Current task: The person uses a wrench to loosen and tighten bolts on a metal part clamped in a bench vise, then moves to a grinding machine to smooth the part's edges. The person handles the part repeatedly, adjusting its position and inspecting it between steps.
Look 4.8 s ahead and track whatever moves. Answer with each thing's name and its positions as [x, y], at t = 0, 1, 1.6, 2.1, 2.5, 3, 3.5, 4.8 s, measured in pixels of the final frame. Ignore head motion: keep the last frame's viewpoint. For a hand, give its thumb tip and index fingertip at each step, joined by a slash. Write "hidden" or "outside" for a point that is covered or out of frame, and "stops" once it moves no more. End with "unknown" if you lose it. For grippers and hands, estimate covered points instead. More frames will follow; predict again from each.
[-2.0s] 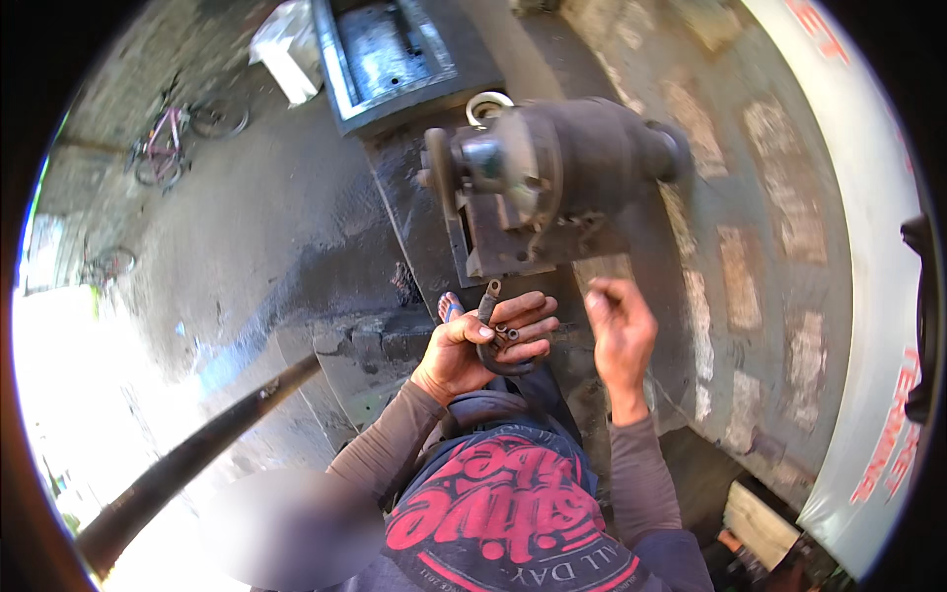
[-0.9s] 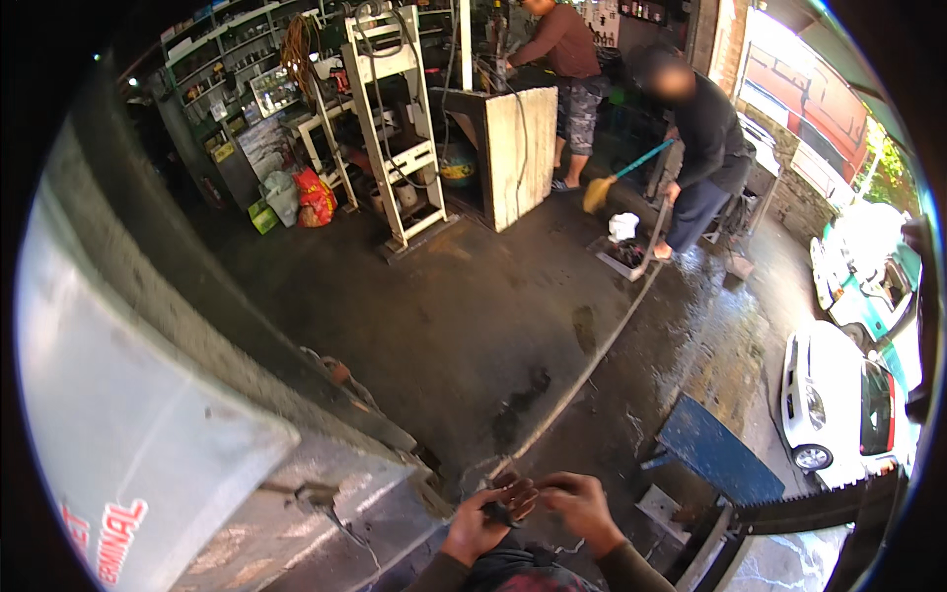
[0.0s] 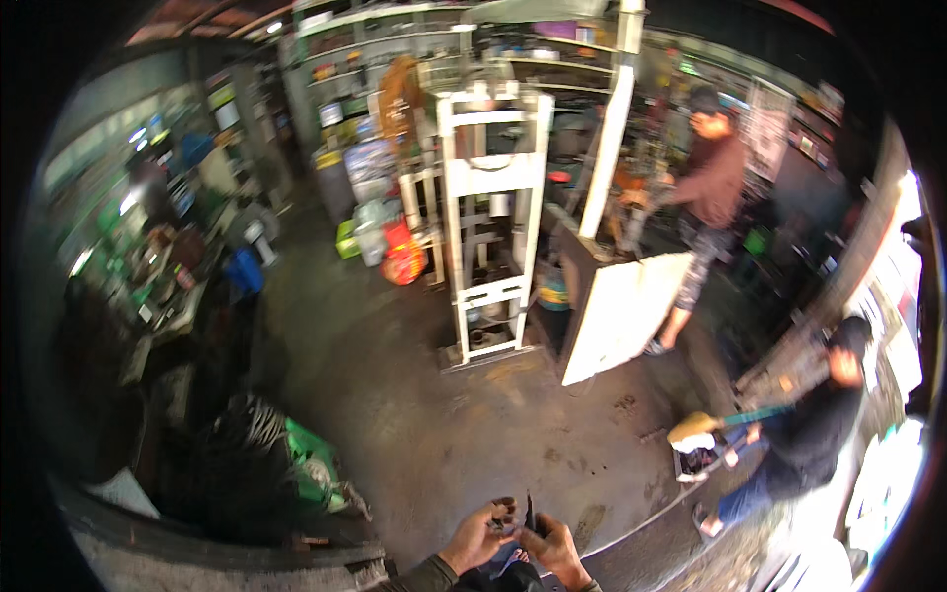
short black cable with ring lugs: [530, 525] [371, 308] [306, 251] [295, 290] [291, 287] [285, 290] [260, 289] [261, 312]
metal battery terminal clamp: [502, 521] [280, 301] [235, 312] [250, 376] [265, 382] [249, 367] [229, 334] [235, 362]
left hand: [502, 510]/[515, 505] [274, 302]/[276, 303] [228, 313]/[231, 317] [247, 375]/[250, 377] [265, 379]/[268, 387] [247, 365]/[248, 367] [225, 335]/[228, 337] [237, 358]/[237, 362]
right hand: [524, 529]/[532, 531] [366, 301]/[366, 306] [303, 249]/[304, 253] [296, 289]/[297, 292] [293, 286]/[292, 289] [287, 288]/[288, 292] [255, 293]/[257, 296] [255, 316]/[260, 318]

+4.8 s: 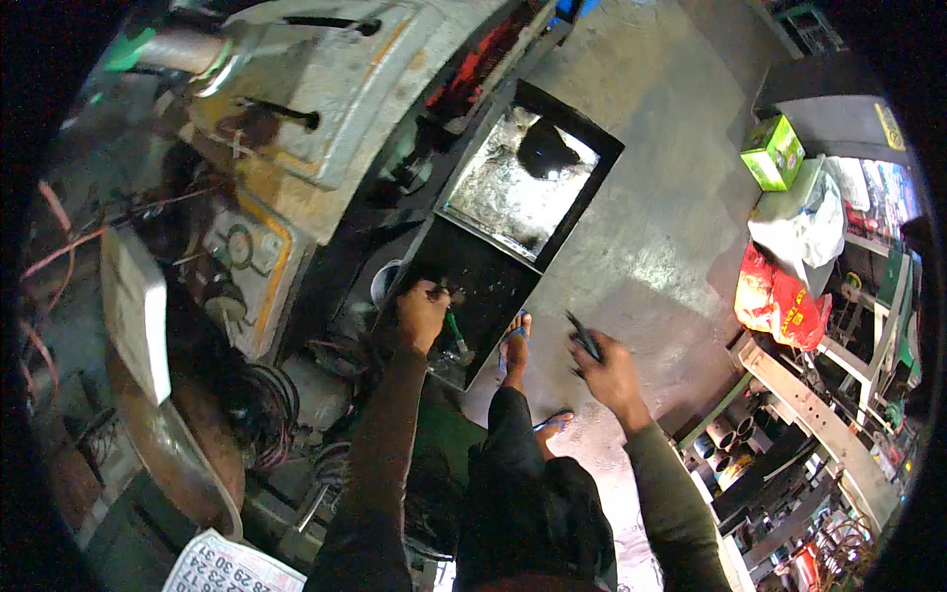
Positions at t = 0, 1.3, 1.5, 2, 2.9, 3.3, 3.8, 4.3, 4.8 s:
short black cable with ring lugs: [592, 349] outside outside outside outside outside outside [777, 582] [810, 551]
metal battery terminal clamp: [436, 293] [683, 477] [703, 506] outside outside outside [756, 584] [805, 557] [819, 538]
left hand: [446, 292]/[440, 293] [679, 482]/[688, 470] [695, 509]/[703, 503] outside outside outside [758, 584]/[756, 583] [808, 556]/[807, 556] [821, 539]/[821, 536]
right hand: [573, 351]/[578, 344] outside outside outside outside outside outside [779, 581]/[776, 582] [809, 550]/[810, 552]

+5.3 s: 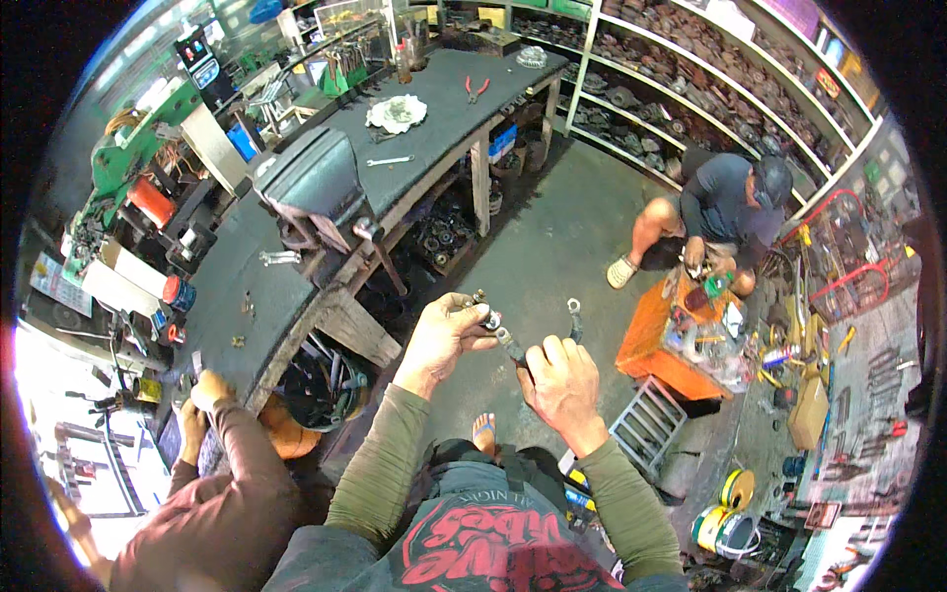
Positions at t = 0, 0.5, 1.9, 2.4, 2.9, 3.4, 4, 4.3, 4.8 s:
short black cable with ring lugs: [545, 363] [491, 197] [410, 157] [400, 169] [398, 177] [399, 177] [404, 179] [403, 176] [403, 169]
metal battery terminal clamp: [487, 315] [433, 190] [371, 171] [366, 183] [372, 188] [370, 179] [374, 179] [375, 178] [374, 171]
left hand: [482, 306]/[481, 303] [424, 181]/[428, 187] [380, 167]/[368, 170] [375, 181]/[366, 181] [382, 187]/[369, 189] [382, 179]/[367, 185] [386, 178]/[372, 180] stops
right hand: [521, 371]/[536, 368] [481, 210]/[490, 198] [429, 128]/[415, 132] [403, 147]/[399, 153] [387, 168]/[384, 171] [382, 172]/[377, 174] [386, 171]/[382, 172] [387, 164]/[380, 167] [384, 163]/[379, 163]

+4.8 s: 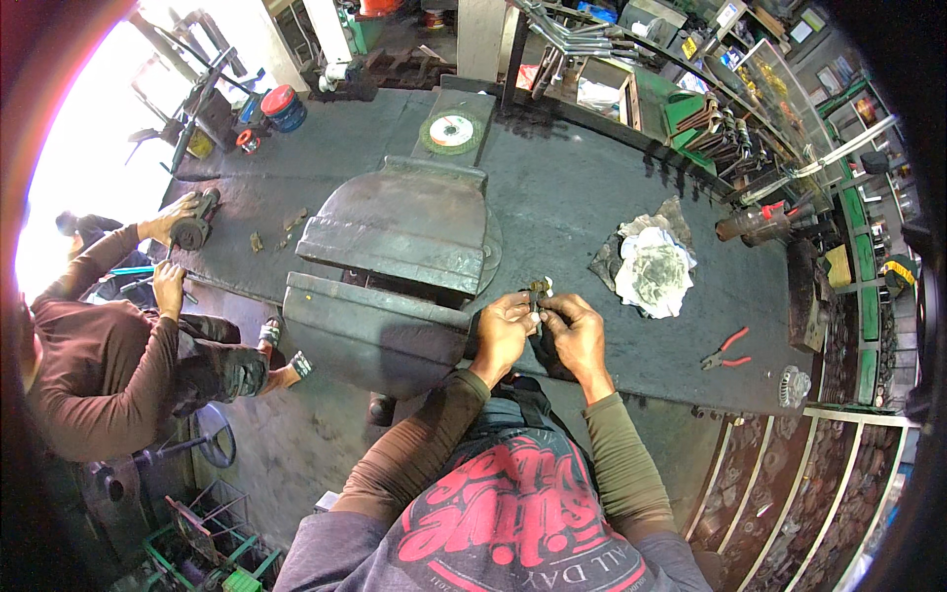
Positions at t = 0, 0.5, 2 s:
right hand: [549, 315]/[547, 305] [550, 319]/[554, 312] [555, 316]/[566, 310]

